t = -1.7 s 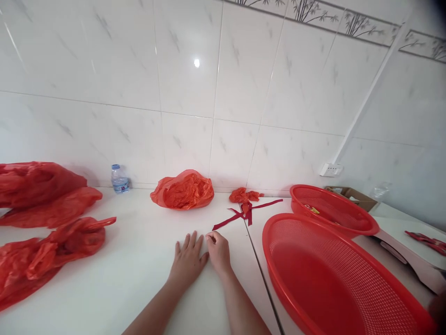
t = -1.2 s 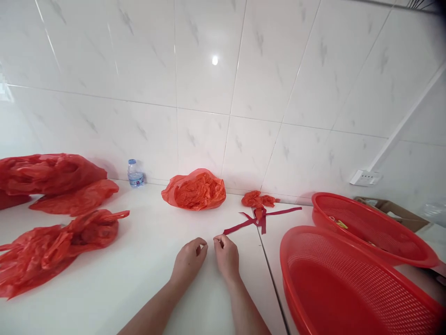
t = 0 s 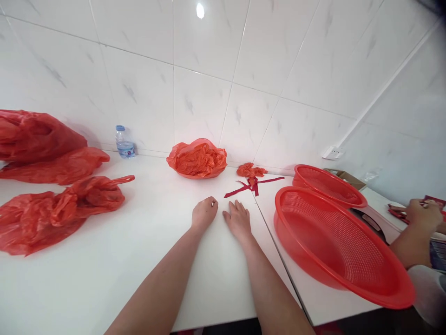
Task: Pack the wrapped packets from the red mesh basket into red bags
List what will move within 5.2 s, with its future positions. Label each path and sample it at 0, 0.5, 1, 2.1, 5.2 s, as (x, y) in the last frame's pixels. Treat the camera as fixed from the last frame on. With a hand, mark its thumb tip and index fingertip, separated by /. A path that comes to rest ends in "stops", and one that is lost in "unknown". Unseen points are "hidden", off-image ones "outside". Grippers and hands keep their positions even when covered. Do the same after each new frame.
left hand: (215, 204)/(217, 207) (211, 220)/(213, 215) (208, 225)/(204, 214) (207, 218)/(205, 210) (190, 211)/(191, 197)
right hand: (226, 212)/(230, 203) (224, 213)/(230, 204) (222, 218)/(228, 208) (221, 218)/(227, 209) (211, 183)/(208, 183)

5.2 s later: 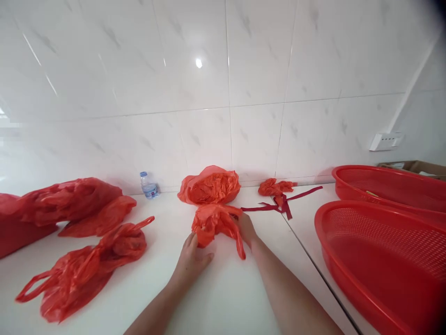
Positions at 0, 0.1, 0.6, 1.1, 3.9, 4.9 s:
red plastic bag: (224, 221) (224, 220) (245, 214) (250, 217) (264, 257) (251, 257)
red plastic bag: (206, 224) (205, 219) (189, 224) (191, 226) (185, 230) (185, 230)
left hand: (209, 252)/(208, 234) (209, 253)/(209, 232) (174, 237)/(176, 242) (187, 243)/(183, 229) (275, 270)/(265, 231) (240, 242)/(247, 238)
right hand: (228, 213)/(225, 212) (232, 214)/(226, 215) (258, 214)/(259, 216) (264, 217)/(264, 217) (273, 224)/(272, 223) (249, 235)/(244, 237)

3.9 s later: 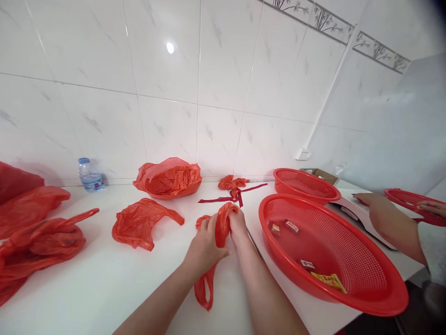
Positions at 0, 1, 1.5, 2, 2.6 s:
red plastic bag: (215, 237) (206, 236) (208, 219) (206, 230) (207, 237)
left hand: (222, 245)/(218, 216) (195, 224)/(201, 221) (196, 224)/(205, 222) (205, 247)/(211, 222) (187, 242)/(195, 245)
right hand: (225, 211)/(225, 210) (204, 220)/(200, 222) unknown

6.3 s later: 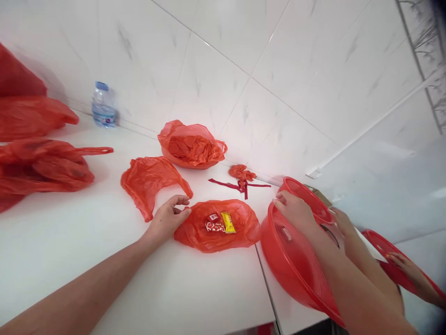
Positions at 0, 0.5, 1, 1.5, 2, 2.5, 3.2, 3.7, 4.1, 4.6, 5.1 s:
red plastic bag: (217, 226) (217, 226) (217, 226) (217, 226) (217, 226) (217, 226) (217, 226) (217, 226) (217, 226) (227, 221) (240, 216)
bunch of small red wrapped packets: (286, 234) (266, 229) (244, 223) (221, 217) (217, 217) (217, 217) (217, 217) (217, 217) (217, 217) (218, 216) hidden
left hand: (192, 209)/(190, 203) (193, 208)/(189, 204) (193, 209)/(190, 205) (192, 209)/(189, 205) (195, 212)/(192, 205) (175, 241)/(176, 217) (156, 295)/(172, 265) (153, 288)/(170, 264) (159, 257)/(162, 232) (218, 210)/(212, 197) (219, 162)/(219, 161)

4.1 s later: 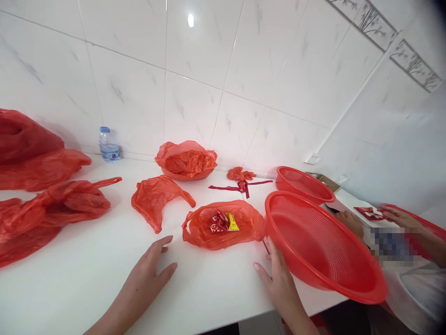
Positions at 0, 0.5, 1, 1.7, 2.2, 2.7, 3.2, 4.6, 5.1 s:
red plastic bag: (224, 224) (228, 220) (232, 210) (226, 209) (226, 208) (224, 208) (223, 210) (225, 221) (225, 222)
left hand: (171, 260)/(171, 238) (214, 209)/(209, 200) (203, 168)/(203, 167) (191, 191)/(182, 166) (218, 197)/(217, 197) (212, 194)/(213, 196) (213, 198)/(213, 198) (225, 210)/(220, 196) (215, 198)/(217, 194)
right hand: (260, 262)/(268, 237) (259, 226)/(255, 223) (279, 201)/(269, 203) (270, 206)/(281, 194) (238, 196)/(233, 190) unknown

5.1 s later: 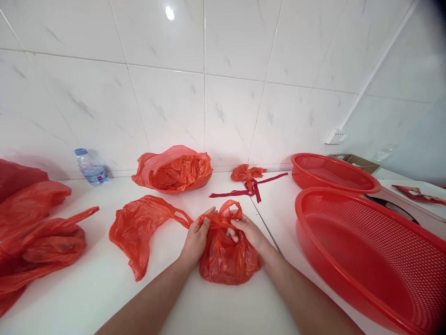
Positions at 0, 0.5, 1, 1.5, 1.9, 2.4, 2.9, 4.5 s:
red plastic bag: (229, 253) (227, 252) (229, 253) (233, 253) (235, 245) (245, 241) (247, 243) (143, 247)
left hand: (213, 217)/(216, 209) (214, 219)/(218, 210) (223, 228)/(230, 220) (225, 229)/(231, 222) (220, 224)/(228, 216) (231, 254)/(235, 265) (243, 282)/(264, 268) (162, 239)/(170, 223)
right hand: (234, 217)/(229, 221) (229, 232)/(225, 213) (237, 231)/(232, 228) (236, 225)/(231, 219) (246, 210)/(241, 207) (254, 208)/(249, 205) (250, 207)/(248, 201) (239, 218)/(236, 221)

